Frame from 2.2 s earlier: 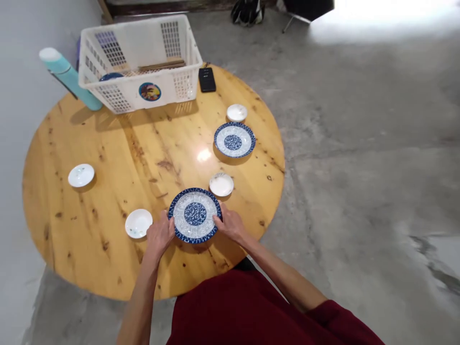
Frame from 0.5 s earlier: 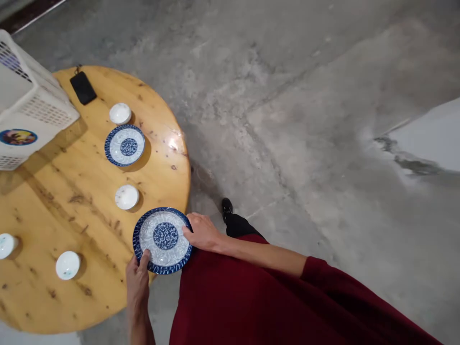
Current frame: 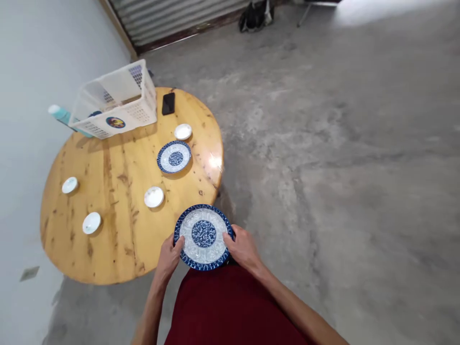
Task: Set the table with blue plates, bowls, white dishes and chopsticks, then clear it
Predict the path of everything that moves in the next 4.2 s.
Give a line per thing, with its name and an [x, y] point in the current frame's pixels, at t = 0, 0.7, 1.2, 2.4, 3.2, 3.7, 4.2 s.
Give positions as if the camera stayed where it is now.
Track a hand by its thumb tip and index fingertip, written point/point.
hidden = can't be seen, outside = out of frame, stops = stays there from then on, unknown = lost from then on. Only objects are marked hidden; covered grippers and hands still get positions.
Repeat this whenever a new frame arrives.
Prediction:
blue patterned plate: [203, 236] [183, 165] [174, 159] [175, 163] [182, 171] [207, 149] [268, 94]
left hand: [184, 237]/[185, 240] [164, 175]/[168, 178] [160, 171]/[163, 174] [161, 173]/[162, 176] [165, 173]/[171, 178] [188, 149]/[191, 156] [248, 96]/[248, 105]

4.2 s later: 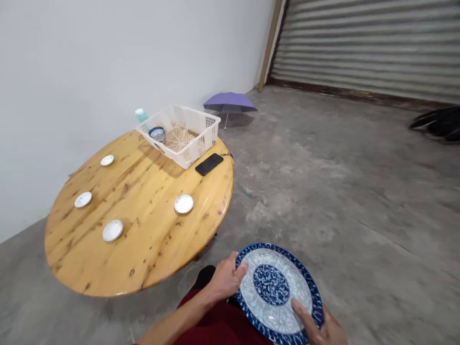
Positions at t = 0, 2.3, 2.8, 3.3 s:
blue patterned plate: [275, 289] [186, 147] [188, 153] [185, 149]
right hand: [294, 299]/[295, 297] [191, 143]/[191, 141] [193, 148]/[193, 147] [192, 148]/[191, 147]

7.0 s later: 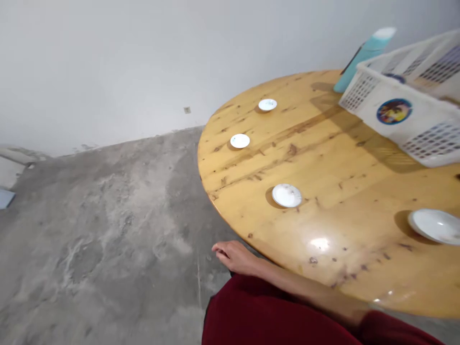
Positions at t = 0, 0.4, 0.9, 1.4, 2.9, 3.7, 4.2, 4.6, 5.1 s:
small white dish: [267, 104] [267, 104] [267, 104] [267, 104] [272, 95] [238, 138] [241, 139] [243, 137] [236, 139]
right hand: [219, 254]/[212, 254] [220, 214]/[215, 214] [192, 195]/[191, 194] [197, 181]/[196, 181] [213, 154]/[213, 160] [242, 133]/[243, 137] [244, 138]/[250, 143] [245, 136]/[251, 141] [235, 140]/[231, 140]

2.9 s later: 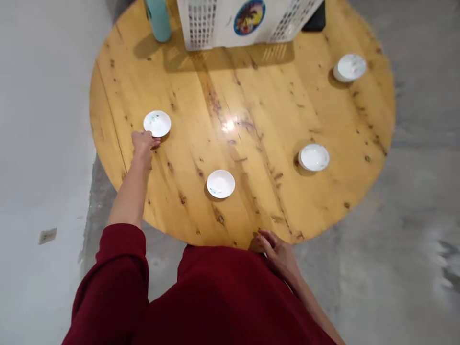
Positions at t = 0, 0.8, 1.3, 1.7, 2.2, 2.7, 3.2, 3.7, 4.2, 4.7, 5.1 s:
small white dish: [157, 124] [230, 191] [219, 185] [215, 183] [224, 192] [244, 226] [301, 264] [339, 241] [330, 174] [305, 153] [296, 155]
left hand: [152, 132]/[156, 133] [219, 186]/[218, 193] [209, 179]/[207, 179] [209, 176]/[206, 176] [217, 190]/[215, 196] [242, 226]/[240, 231] [335, 288]/[322, 280] [379, 256]/[365, 253] [351, 173]/[348, 178] [321, 154]/[318, 156] [314, 156]/[304, 155]
right hand: [260, 238]/[256, 234] [244, 188]/[239, 186] [232, 183]/[232, 174] [231, 180]/[231, 174] [239, 197]/[239, 204] [269, 240]/[265, 244] [353, 292]/[341, 290] [395, 261]/[377, 260] [384, 176]/[369, 182] [346, 147]/[329, 146] [337, 146]/[321, 144]

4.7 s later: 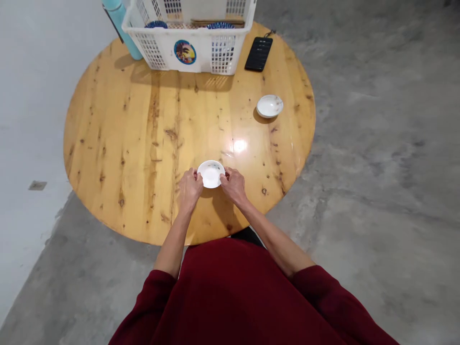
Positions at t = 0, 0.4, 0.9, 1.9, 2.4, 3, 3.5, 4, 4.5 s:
small white dish: [211, 173] [207, 172] [205, 170] [283, 203] [366, 215] [367, 163] [320, 108] [275, 95] [265, 101]
left hand: [197, 174]/[199, 176] [195, 174]/[196, 173] [195, 170]/[195, 168] [275, 202]/[274, 204] [356, 211]/[351, 212] [353, 163]/[350, 163] [309, 111]/[305, 113] [270, 104]/[270, 104] [261, 109]/[259, 110]
right hand: [221, 174]/[219, 171] [220, 172]/[217, 168] [216, 169]/[215, 168] [299, 207]/[292, 201] [392, 217]/[372, 208] [390, 158]/[369, 159] [334, 101]/[318, 106] [286, 87]/[275, 92] [273, 91]/[266, 96]

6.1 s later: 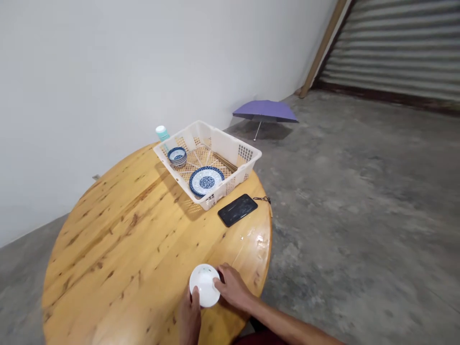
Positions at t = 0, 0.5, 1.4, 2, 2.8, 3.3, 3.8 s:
small white dish: [205, 285] [238, 298] [322, 280] [335, 228] [222, 146] [202, 142] [202, 147]
left hand: [195, 279]/[198, 282] [230, 302]/[230, 300] unknown
right hand: [217, 278]/[216, 278] [251, 296]/[247, 292] [338, 278]/[323, 273] [337, 219]/[326, 223] [226, 146]/[225, 150] [204, 141]/[204, 144] [201, 150]/[199, 150]

